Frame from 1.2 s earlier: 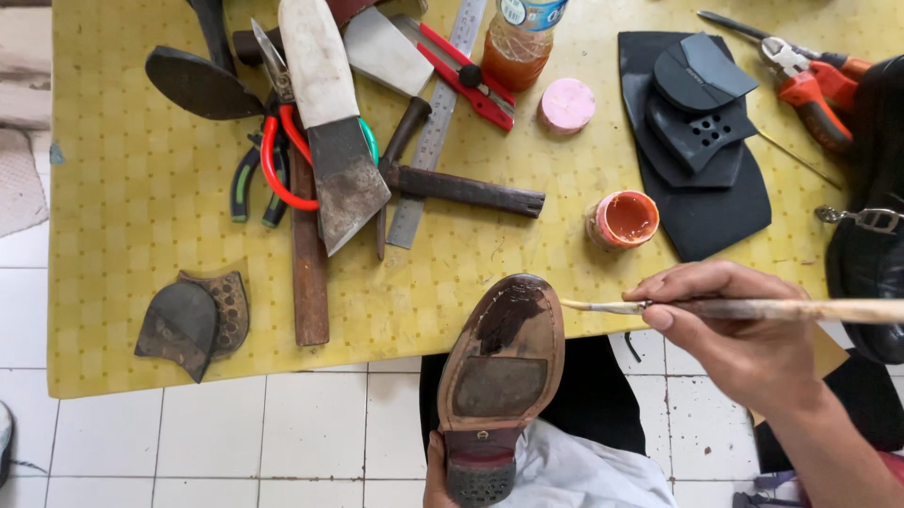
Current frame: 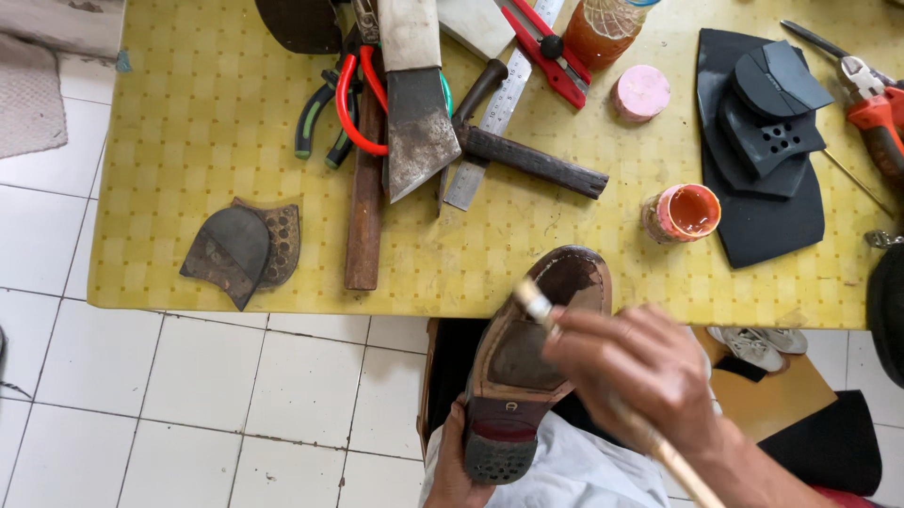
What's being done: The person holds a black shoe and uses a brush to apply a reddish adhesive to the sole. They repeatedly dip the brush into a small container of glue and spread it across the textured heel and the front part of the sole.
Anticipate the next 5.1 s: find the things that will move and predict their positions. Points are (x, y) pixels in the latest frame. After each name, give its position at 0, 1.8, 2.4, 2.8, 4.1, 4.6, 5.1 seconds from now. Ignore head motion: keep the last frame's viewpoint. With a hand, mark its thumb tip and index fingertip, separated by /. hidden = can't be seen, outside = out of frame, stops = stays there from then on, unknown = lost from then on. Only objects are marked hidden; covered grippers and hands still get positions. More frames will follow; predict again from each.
black shoe with brown sole: (525, 364) hidden (503, 368) (506, 366) (492, 365) (488, 368) (486, 372)
long wooden glue brush: (629, 419) outside (832, 308) (818, 290) (866, 258) (840, 298) (833, 330)
right hand: (556, 352)/(556, 349) (794, 217)/(807, 225) (682, 324)/(689, 317) (647, 325)/(653, 317) (683, 300)/(680, 289) (678, 294)/(691, 287) (687, 309)/(698, 309)

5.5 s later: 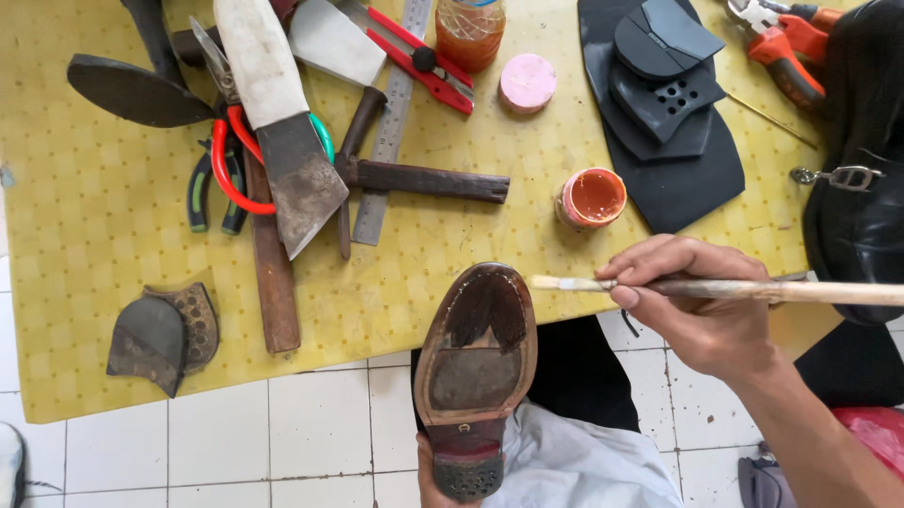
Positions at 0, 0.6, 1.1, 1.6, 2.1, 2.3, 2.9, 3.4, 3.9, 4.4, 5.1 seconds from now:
black shoe with brown sole: (475, 382) (487, 376) (490, 376) (506, 376) (504, 370) (496, 378) (482, 383) (478, 379) (469, 374) (476, 380) (479, 383)
long wooden glue brush: (727, 289) (691, 298) (543, 433) (582, 418) (652, 358) (675, 366) (692, 300) (772, 225) (787, 180) (779, 224) (679, 325)
left hand: (418, 445)/(457, 423) (425, 433)/(451, 404) (432, 438)/(454, 408) (438, 437)/(465, 403) (436, 441)/(469, 412) (432, 442)/(455, 419) (428, 449)/(450, 422) (424, 454)/(468, 435) (411, 466)/(476, 442) (414, 465)/(460, 435) (416, 468)/(471, 440)
right hand: (610, 296)/(620, 294) (580, 308)/(586, 305) (463, 397)/(470, 390) (482, 373)/(492, 373) (543, 359)/(547, 345) (547, 372)/(552, 360) (572, 349)/(572, 332) (668, 239)/(683, 218) (665, 187)/(678, 189) (681, 228)/(693, 228) (573, 371)/(576, 354)

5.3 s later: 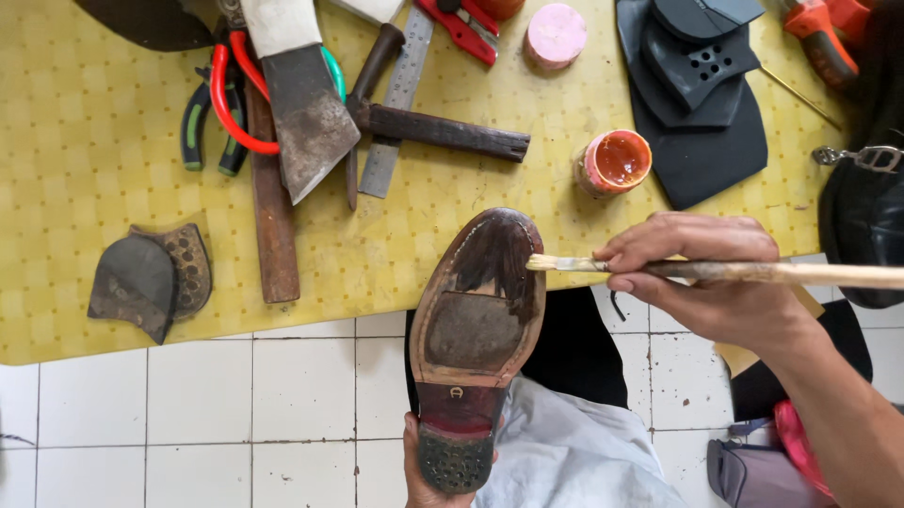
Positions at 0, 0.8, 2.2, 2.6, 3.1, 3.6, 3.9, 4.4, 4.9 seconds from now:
long wooden glue brush: (727, 271) (757, 237) (681, 388) (716, 293) (730, 324) (744, 337) (709, 371) (712, 323) (748, 298)
left hand: (406, 428)/(458, 401) (403, 420)/(451, 397) (415, 425)/(455, 394) (416, 425)/(458, 396) (411, 429)/(468, 403) (410, 429)/(468, 402) (416, 425)/(464, 398) (435, 419)/(434, 411) (425, 429)/(431, 408)
right hand: (608, 311)/(614, 299) (620, 272)/(625, 261) (543, 373)/(545, 360) (601, 318)/(601, 313) (610, 340)/(616, 331) (633, 346)/(641, 339) (576, 365)/(579, 353) (576, 312)/(584, 305) (615, 303)/(618, 300)

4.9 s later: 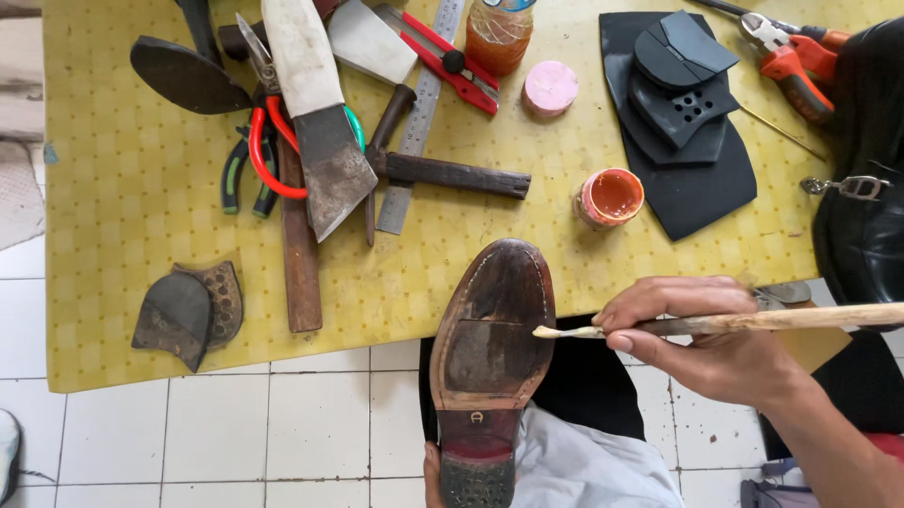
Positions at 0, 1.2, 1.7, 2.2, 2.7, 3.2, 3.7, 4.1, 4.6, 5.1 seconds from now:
black shoe with brown sole: (489, 373) (479, 375) (487, 373) (493, 371) (498, 379) (503, 366) (515, 358) (500, 373) stops
long wooden glue brush: (732, 323) (739, 280) (805, 192) (820, 201) (766, 269) (604, 455) (577, 475) (656, 406) (675, 389) (675, 387)
left hand: (438, 465)/(444, 444) (420, 452)/(441, 436) unknown
right hand: (611, 331)/(613, 328) (616, 286)/(616, 283) (678, 194)/(682, 196) (706, 200)/(713, 200) (692, 285)/(689, 282) (502, 447)/(505, 427) (499, 449)/(495, 434) (538, 363)/(540, 356) (545, 356)/(545, 346) (551, 368)/(550, 354)

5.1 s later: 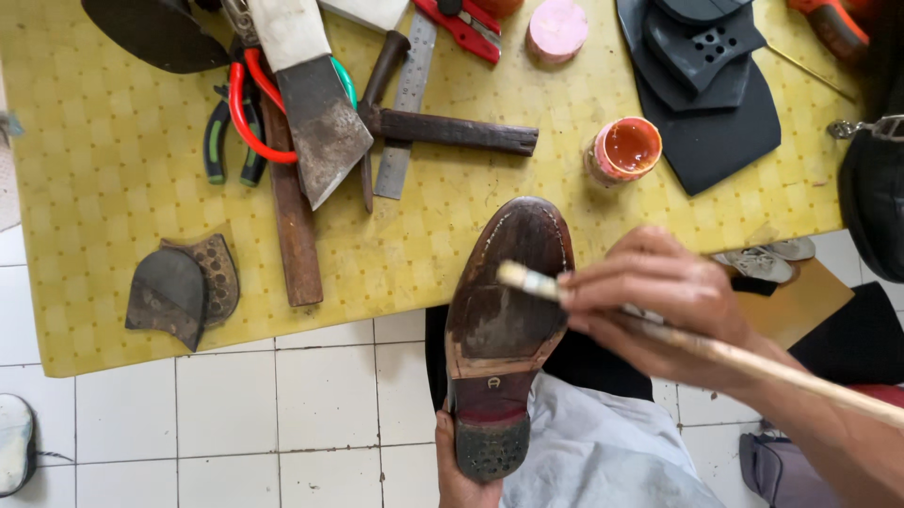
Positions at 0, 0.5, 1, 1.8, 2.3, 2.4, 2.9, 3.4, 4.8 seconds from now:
long wooden glue brush: (699, 346) (700, 300) (704, 336) (667, 362) (737, 282) (750, 298) (800, 232) (839, 139) (738, 181)
left hand: (437, 422)/(460, 392) (437, 421)/(469, 391) (439, 417)/(463, 379) (440, 415)/(462, 384) (434, 418)/(469, 387) (435, 420)/(463, 394) (434, 407)/(462, 382) (423, 410)/(450, 390) (432, 407)/(459, 381)
right hand: (566, 331)/(565, 316) (572, 316)/(554, 302) (576, 335)/(576, 326) (545, 325)/(545, 314) (605, 271)/(604, 254) (626, 302)/(620, 287) (677, 262)/(671, 244) (682, 165)/(685, 151) (633, 231)/(623, 215)

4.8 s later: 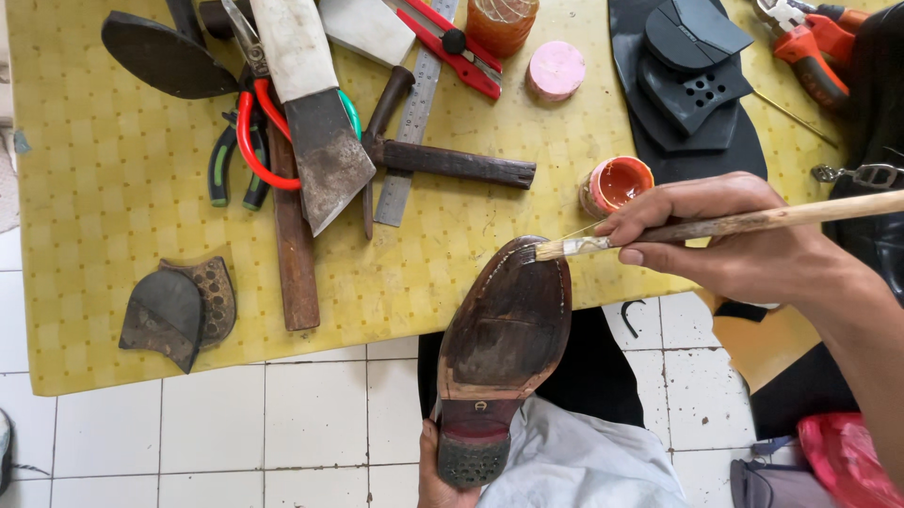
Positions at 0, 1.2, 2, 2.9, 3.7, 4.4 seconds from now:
long wooden glue brush: (727, 224) (829, 208) (768, 263) (782, 263) (725, 304) (586, 437)
left hand: (425, 431)/(452, 405) (420, 439)/(441, 422) (423, 438)/(450, 415) (428, 444)/(445, 429) (435, 439)/(462, 410) (440, 434)/(460, 404)
right hand: (627, 268)/(617, 252) (772, 228)/(768, 224) (666, 299)/(662, 277) (649, 287)/(644, 284) (609, 296)/(607, 286) (502, 389)/(506, 382)

